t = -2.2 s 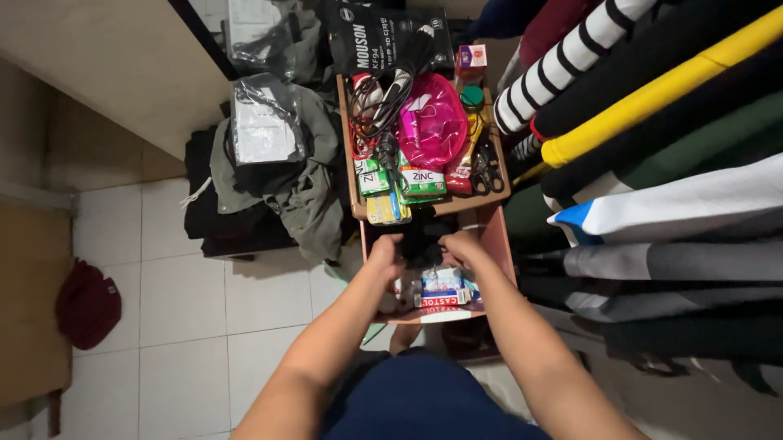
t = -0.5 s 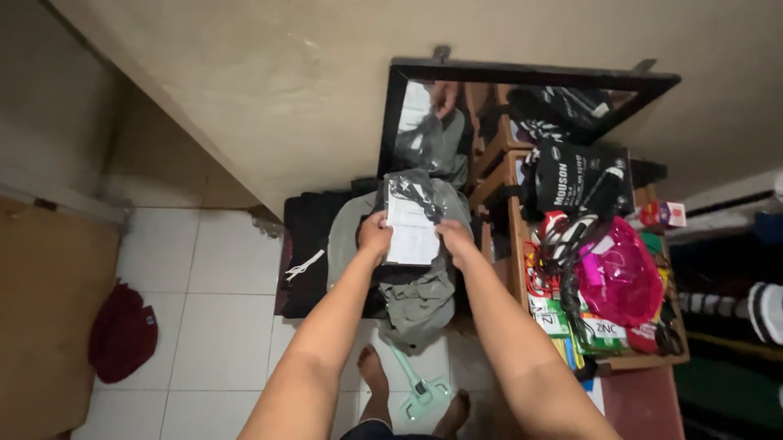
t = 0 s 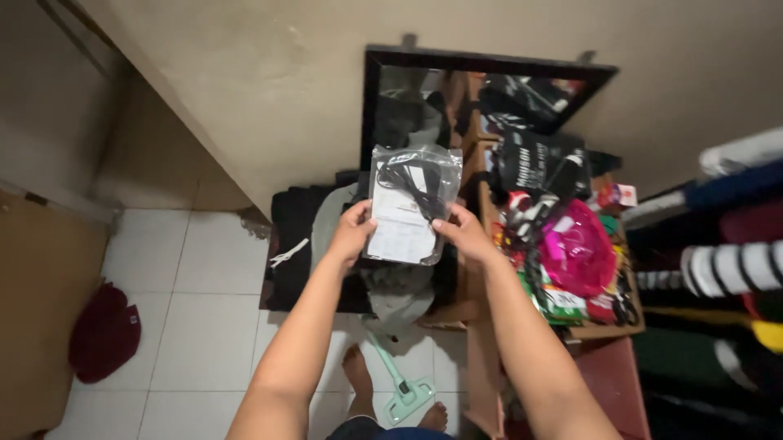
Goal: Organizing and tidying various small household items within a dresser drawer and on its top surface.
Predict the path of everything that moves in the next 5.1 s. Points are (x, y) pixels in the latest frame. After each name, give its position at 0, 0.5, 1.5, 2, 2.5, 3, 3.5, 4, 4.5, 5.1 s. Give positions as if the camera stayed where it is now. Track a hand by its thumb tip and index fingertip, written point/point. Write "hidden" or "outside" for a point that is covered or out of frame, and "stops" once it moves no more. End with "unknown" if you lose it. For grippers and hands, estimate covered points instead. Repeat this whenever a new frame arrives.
clear plastic packet with white label: (411, 205) (553, 286) (571, 416) (555, 424) (566, 429) (570, 417) stops
pink translucent pouch: (577, 249) (577, 249) (577, 249) (577, 249) (577, 249) (577, 249) (593, 242) (663, 262) (628, 278) (650, 318)
left hand: (378, 221)/(379, 203) (500, 311)/(509, 284) (552, 398)/(556, 384) (525, 400)/(524, 390) (529, 391)/(524, 382) (597, 281)/(600, 273) (581, 260)/(584, 252) (586, 270)/(586, 245) (597, 294)/(594, 276) (628, 352)/(623, 329)
right hand: (436, 222)/(432, 206) (573, 316)/(577, 290) (588, 396)/(557, 379) (561, 400)/(536, 388) (574, 386)/(568, 377) (617, 285)/(613, 279) (603, 270)/(610, 261) (688, 295)/(705, 280) (699, 343)/(705, 311) (680, 372)/(689, 342)

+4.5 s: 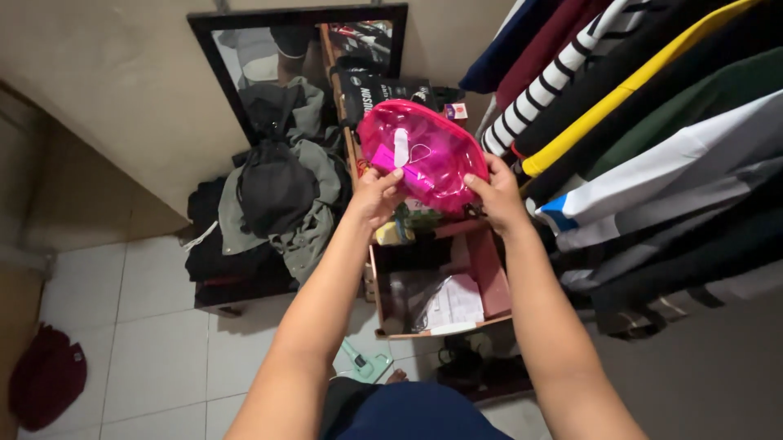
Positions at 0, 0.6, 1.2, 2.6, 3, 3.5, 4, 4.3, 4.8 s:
pink translucent pouch: (422, 154) (428, 173) (440, 209) (427, 260) (420, 260) (417, 252) (409, 246) stops
black and white corded hair styler: (418, 95) (418, 95) (418, 95) (418, 95) (418, 95) (418, 95) (418, 95) (418, 95) (392, 118)
left hand: (399, 171)/(399, 161) (411, 198)/(411, 185) (387, 209)/(382, 197) (415, 293)/(395, 259) (420, 298)/(405, 266) (412, 294)/(401, 263) (409, 297)/(414, 280) (385, 212)/(389, 216) (379, 159)/(367, 150)
right hand: (466, 179)/(469, 156) (445, 199)/(453, 178) (466, 232)/(468, 210) (451, 246)/(455, 240) (453, 248)/(453, 245) (448, 256)/(453, 248) (436, 262)/(428, 260) (423, 191)/(417, 185) (404, 141)/(403, 145)

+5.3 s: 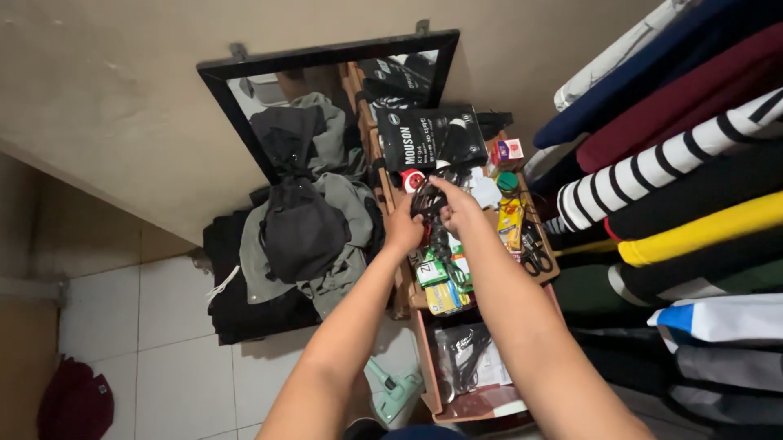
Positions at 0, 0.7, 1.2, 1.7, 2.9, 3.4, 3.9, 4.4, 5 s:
black and white corded hair styler: (437, 177) (456, 176) (444, 219) (483, 268) (511, 351) (482, 362) (473, 373) (482, 381) (487, 369)
left hand: (420, 216)/(417, 192) (433, 227)/(423, 185) (425, 203)/(450, 208) (516, 297)/(499, 256) (511, 390)/(536, 339) (467, 383)/(477, 355) (457, 397)/(466, 358) (455, 403)/(462, 359) (459, 344)/(471, 314)
right hand: (431, 176)/(439, 190) (445, 195)/(443, 201) (466, 237)/(465, 231) (510, 259)/(500, 235) (512, 354)/(514, 334) (502, 373)/(492, 361) (497, 384)/(478, 363) (494, 367)/(480, 349) (485, 305)/(480, 292)

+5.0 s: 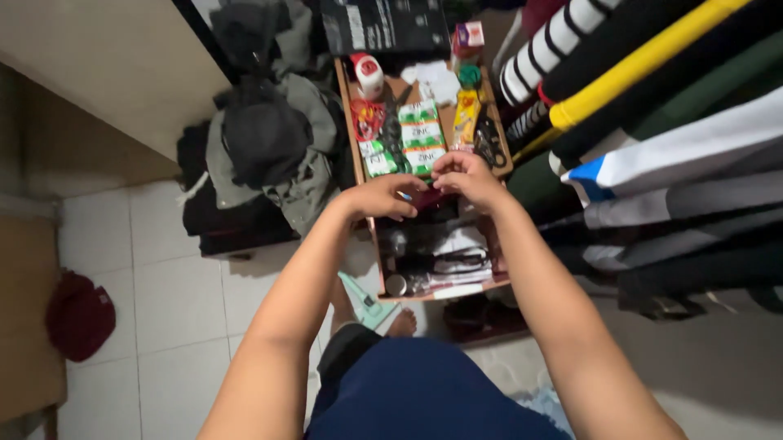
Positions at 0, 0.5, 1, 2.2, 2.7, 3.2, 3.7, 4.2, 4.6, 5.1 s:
black MOUSON mask pack: (385, 24) (385, 24) (399, 11) (401, 138) (425, 155) (443, 170) (416, 164) (377, 164) (425, 194) (466, 232)
left hand: (412, 214)/(427, 191) (339, 50)/(337, 46) (364, 32)/(363, 31) (375, 154)/(373, 147) (415, 166)/(416, 158) (429, 187)/(429, 174) (397, 218)/(396, 200) (333, 199)/(329, 186) (378, 222)/(382, 217) (418, 251)/(421, 242)
right hand: (440, 182)/(436, 170) (443, 58)/(433, 57) (448, 21)/(430, 29) (442, 166)/(443, 144) (485, 188)/(478, 171) (463, 188)/(460, 177) (434, 180)/(433, 162) (400, 164)/(400, 143) (457, 201)/(470, 185) (489, 242)/(499, 236)

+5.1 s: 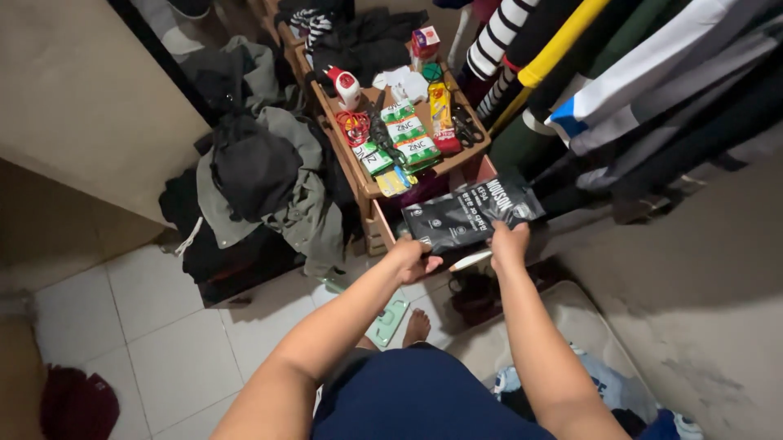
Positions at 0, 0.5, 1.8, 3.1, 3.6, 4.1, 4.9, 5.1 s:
black MOUSON mask pack: (472, 214) (441, 207) (425, 197) (425, 197) (425, 197) hidden hidden hidden
strip of green ZINC sachets: (409, 134) (409, 134) (409, 134) (397, 124) (435, 118) (460, 125) (474, 141) (478, 144)
left hand: (429, 246)/(430, 237) (420, 238)/(426, 239) (399, 206)/(404, 199) (353, 141)/(385, 145) (407, 104)/(395, 93) (440, 102)/(425, 73) (454, 105)/(438, 102) (453, 116)/(431, 111)
right hand: (495, 219)/(502, 212) (456, 209)/(462, 207) (440, 180)/(443, 187) (404, 135)/(415, 132) (443, 134)/(441, 117) (450, 145)/(457, 112) (461, 142)/(463, 119) (466, 143)/(467, 122)

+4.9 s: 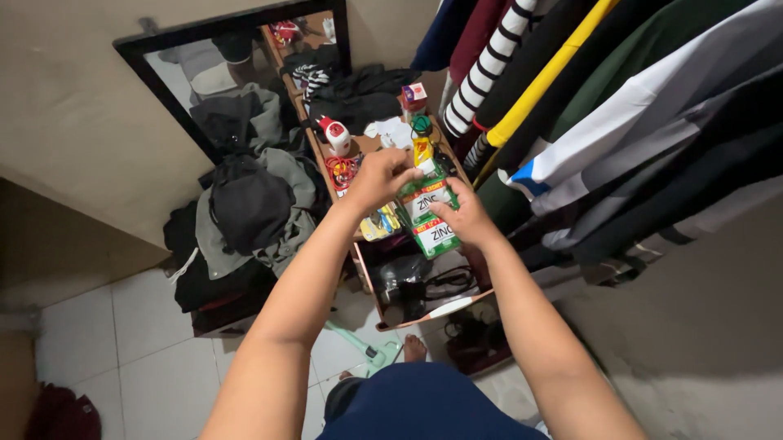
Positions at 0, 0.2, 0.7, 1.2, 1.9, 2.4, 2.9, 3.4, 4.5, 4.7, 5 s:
strip of green ZINC sachets: (431, 214) (436, 216) (427, 213) (435, 233) (421, 261) (417, 255) (409, 259) (409, 267) stops
dark wrapped cable bundle: (356, 181) (356, 181) (356, 181) (356, 181) (356, 181) (356, 181) (356, 181) (354, 189) (374, 183) (397, 215) (415, 257)
left hand: (420, 174)/(406, 170) (421, 183)/(401, 176) (402, 200)/(407, 197) (417, 236)/(420, 224) (397, 274)/(400, 270) (399, 277)/(394, 272) (396, 263)/(399, 261) (346, 208)/(348, 195) (360, 175)/(339, 157) (373, 207)/(365, 184) (396, 271)/(400, 253)
right hand: (431, 206)/(436, 183) (436, 208)/(439, 187) (463, 216)/(454, 187) (470, 229)/(456, 207) (446, 255)/(443, 236) (443, 267)/(440, 232) (427, 245)/(419, 245) (359, 216)/(355, 197) (409, 204)/(405, 187) (441, 221)/(430, 211) (446, 254)/(434, 250)

